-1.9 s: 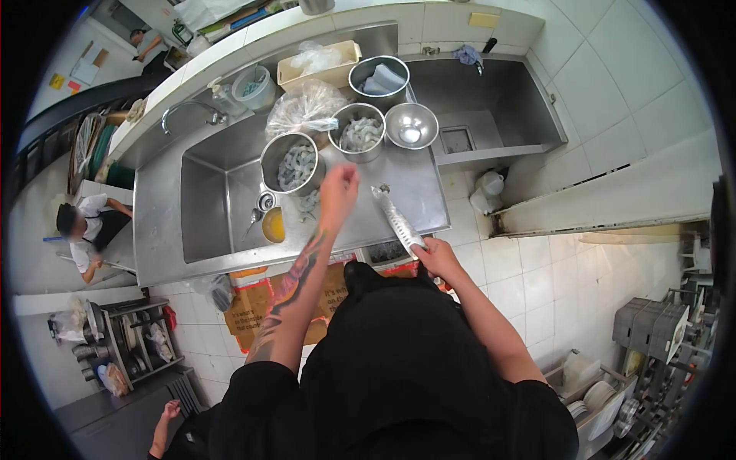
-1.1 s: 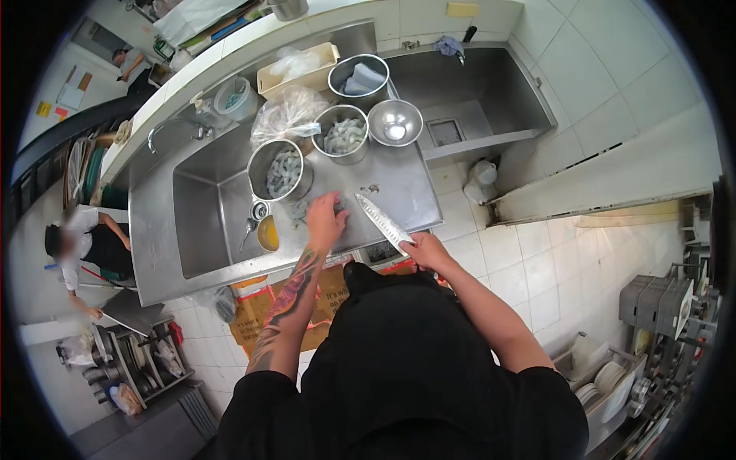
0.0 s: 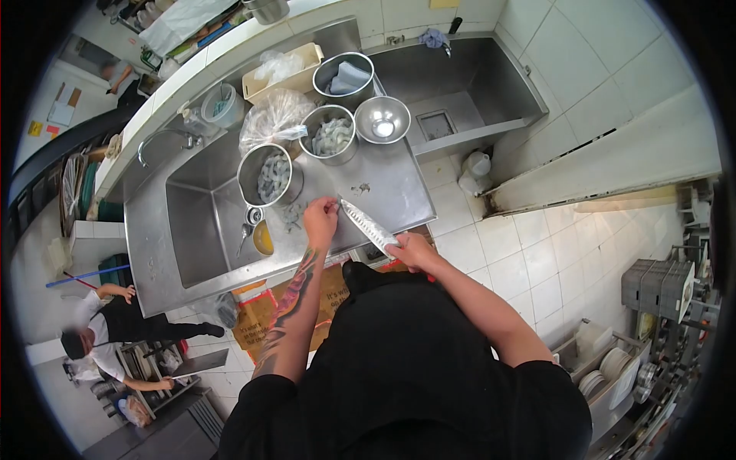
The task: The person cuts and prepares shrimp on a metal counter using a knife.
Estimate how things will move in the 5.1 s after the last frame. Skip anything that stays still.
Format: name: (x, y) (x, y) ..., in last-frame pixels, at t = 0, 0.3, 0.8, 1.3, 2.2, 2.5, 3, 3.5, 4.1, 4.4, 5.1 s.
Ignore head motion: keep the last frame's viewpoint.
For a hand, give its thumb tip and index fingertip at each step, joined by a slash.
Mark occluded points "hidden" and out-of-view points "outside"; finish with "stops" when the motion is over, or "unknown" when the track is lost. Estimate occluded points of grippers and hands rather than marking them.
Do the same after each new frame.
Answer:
chef's knife: (373, 231) (373, 232) (386, 230) (377, 234) (381, 226) (378, 222) (387, 221) (386, 227) (387, 225) (373, 220) (376, 230)
raw shrimp: (337, 201) (336, 203) (336, 202) (334, 203) (332, 205) (333, 206) (318, 171) hidden hidden hidden hidden
left hand: (334, 202)/(333, 198) (334, 202)/(332, 196) (330, 203)/(329, 195) (335, 205)/(335, 197) (336, 205)/(328, 196) (334, 211)/(326, 199) (332, 178)/(324, 168) (305, 214)/(305, 202) (322, 212)/(317, 200) (337, 205)/(337, 203) (337, 204)/(337, 201)
right hand: (387, 243)/(393, 249) (387, 244)/(396, 253) (400, 247)/(407, 255) (392, 247)/(405, 255) (392, 242)/(405, 248) (390, 238)/(404, 244) (400, 236)/(409, 241) (400, 241)/(410, 247) (401, 241)/(407, 246) (384, 230)/(392, 233) (386, 241)/(395, 246)

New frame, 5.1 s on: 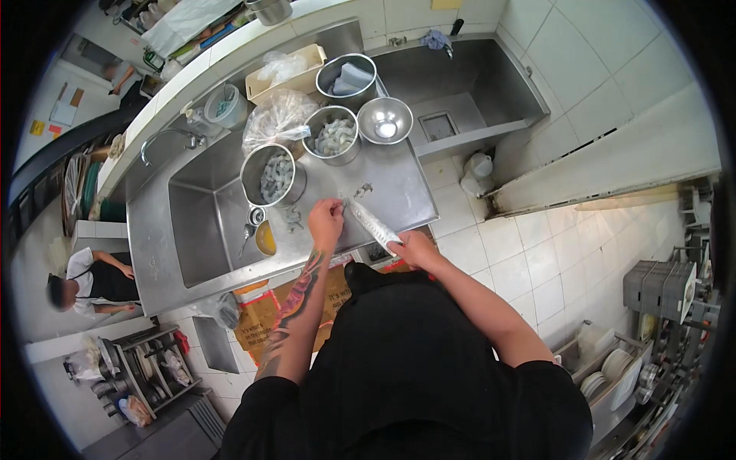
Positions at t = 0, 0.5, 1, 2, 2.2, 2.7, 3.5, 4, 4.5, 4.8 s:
chef's knife: (378, 230) (377, 236) (395, 228) (393, 228) (389, 226) (382, 225) (379, 223) (372, 218) stops
raw shrimp: (344, 206) (342, 206) (341, 203) (316, 177) hidden hidden hidden hidden hidden hidden
raw shrimp: hidden hidden hidden hidden hidden (290, 218) (328, 209) (338, 201) stops
left hand: (340, 204)/(340, 201) (337, 206)/(335, 199) (334, 206)/(334, 196) (324, 178)/(320, 167) (335, 228)/(334, 220) (287, 218)/(280, 214) (330, 207)/(328, 203) (335, 202)/(336, 199) stops
right hand: (389, 241)/(398, 247) (391, 249)/(401, 257) (410, 244)/(418, 253) (403, 239)/(414, 245) (403, 242)/(413, 248) (397, 239)/(409, 248) (392, 238)/(403, 241) (381, 227)/(394, 231) (385, 237)/(393, 244) (384, 233)/(394, 242)

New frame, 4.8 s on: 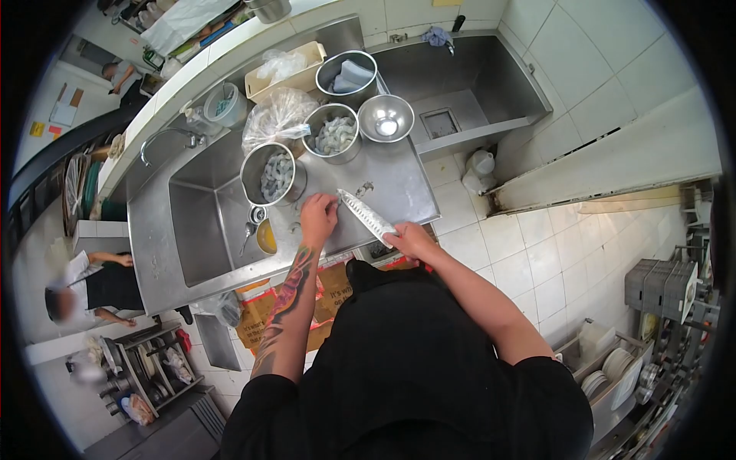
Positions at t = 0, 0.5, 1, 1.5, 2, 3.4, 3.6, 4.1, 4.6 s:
chef's knife: (369, 220) (372, 224) (374, 234) (394, 223) (379, 232) (380, 226) (381, 227) (382, 221) (375, 214)
raw shrimp: hidden hidden hidden hidden hidden (295, 226) (319, 219) (342, 199) (343, 199)
left hand: (335, 202)/(334, 197) (334, 202)/(333, 194) (333, 202)/(333, 194) (331, 202)/(330, 192) (331, 205)/(328, 198) (288, 227)/(288, 217) (311, 220)/(315, 210) (346, 199)/(340, 192) (342, 197)/(340, 194)
right hand: (385, 233)/(395, 241) (387, 238)/(394, 243) (388, 245)/(399, 253) (408, 242)/(418, 251) (393, 245)/(407, 249) (396, 241)/(404, 244) (394, 239)/(400, 241) (394, 236)/(405, 243) (384, 226)/(395, 233)

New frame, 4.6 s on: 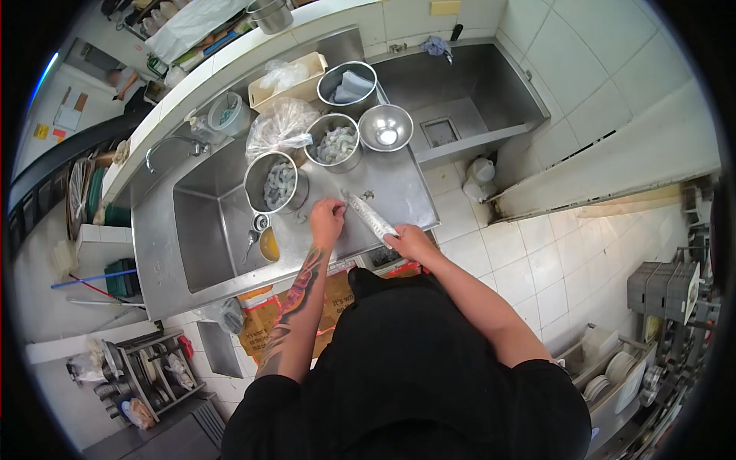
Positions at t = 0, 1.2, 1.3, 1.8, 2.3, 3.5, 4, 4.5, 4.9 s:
chef's knife: (376, 222) (375, 239) (376, 242) (381, 237) (380, 237) (374, 230) (370, 228) (371, 233) (371, 237)
raw shrimp: (344, 207) (341, 208) (341, 208) (339, 213) (334, 219) hidden hidden hidden hidden
raw shrimp: (301, 217) (301, 217) (301, 217) (301, 217) (301, 217) (314, 219) (339, 213) stops
left hand: (343, 205)/(341, 203) (337, 208)/(335, 201) (337, 208)/(335, 201) (334, 214)/(335, 206) (332, 217)/(332, 212) (312, 220)/(312, 214) (337, 213)/(336, 209) stops
right hand: (385, 233)/(396, 240) (390, 253)/(402, 262) (391, 255)/(402, 264) (395, 250)/(407, 258) (397, 251)/(410, 254) (391, 244)/(398, 249) (384, 240)/(393, 247) (386, 246)/(394, 253) (386, 250)/(395, 258)

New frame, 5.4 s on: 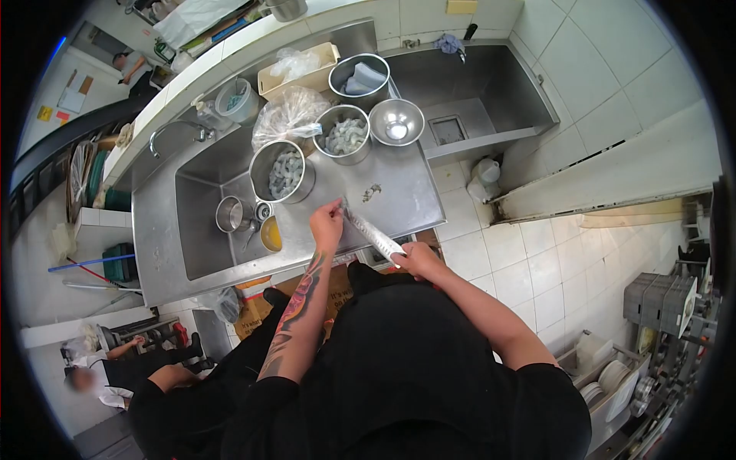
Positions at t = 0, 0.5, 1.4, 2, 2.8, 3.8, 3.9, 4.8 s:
chef's knife: (377, 238) (380, 234) (398, 226) (401, 230) (398, 234) (388, 222) (396, 216) (394, 219)
raw shrimp: (343, 205) (339, 209) (326, 168) hidden hidden hidden hidden hidden
handful of raw shrimp: hidden hidden hidden (293, 163) (295, 166) (329, 203) (328, 205) (313, 208)
left hand: (339, 206)/(337, 196) (338, 210)/(339, 202) (331, 172)/(324, 162) (297, 178)/(300, 152) (292, 172)/(293, 158) (328, 212)/(329, 197) (327, 211)/(327, 196) (357, 205)/(351, 196)
right hand: (393, 251)/(402, 260) (396, 249)/(410, 257) (411, 242)/(424, 248) (418, 249)/(426, 259) (415, 250)/(421, 258) (401, 241)/(411, 244) stops

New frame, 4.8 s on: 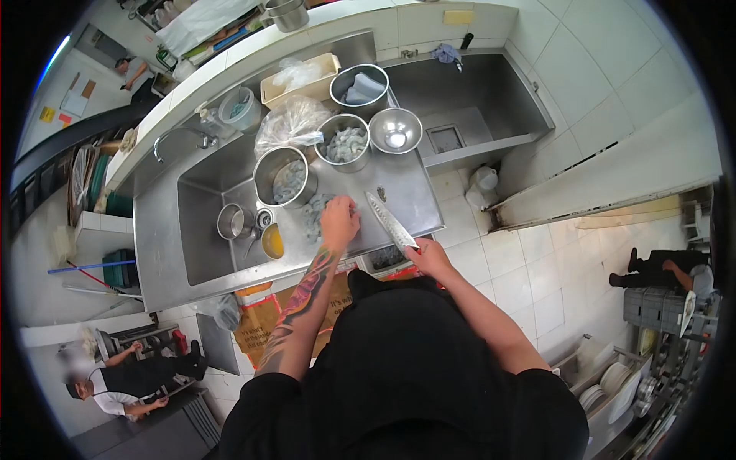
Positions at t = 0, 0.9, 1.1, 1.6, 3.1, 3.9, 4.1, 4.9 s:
left hand: (357, 211)/(352, 203) (358, 206)/(357, 203) (357, 205)/(356, 202) (355, 205)/(354, 200) (349, 211)/(352, 205) (331, 204)/(333, 198) (345, 205)/(348, 199) (358, 204)/(358, 200)
right hand: (406, 245)/(413, 248) (402, 244)/(409, 249) (402, 249)/(409, 255) (403, 252)/(410, 257) (417, 249)/(427, 253) (417, 248)/(427, 251) (415, 248)/(425, 252) (400, 238)/(408, 243)

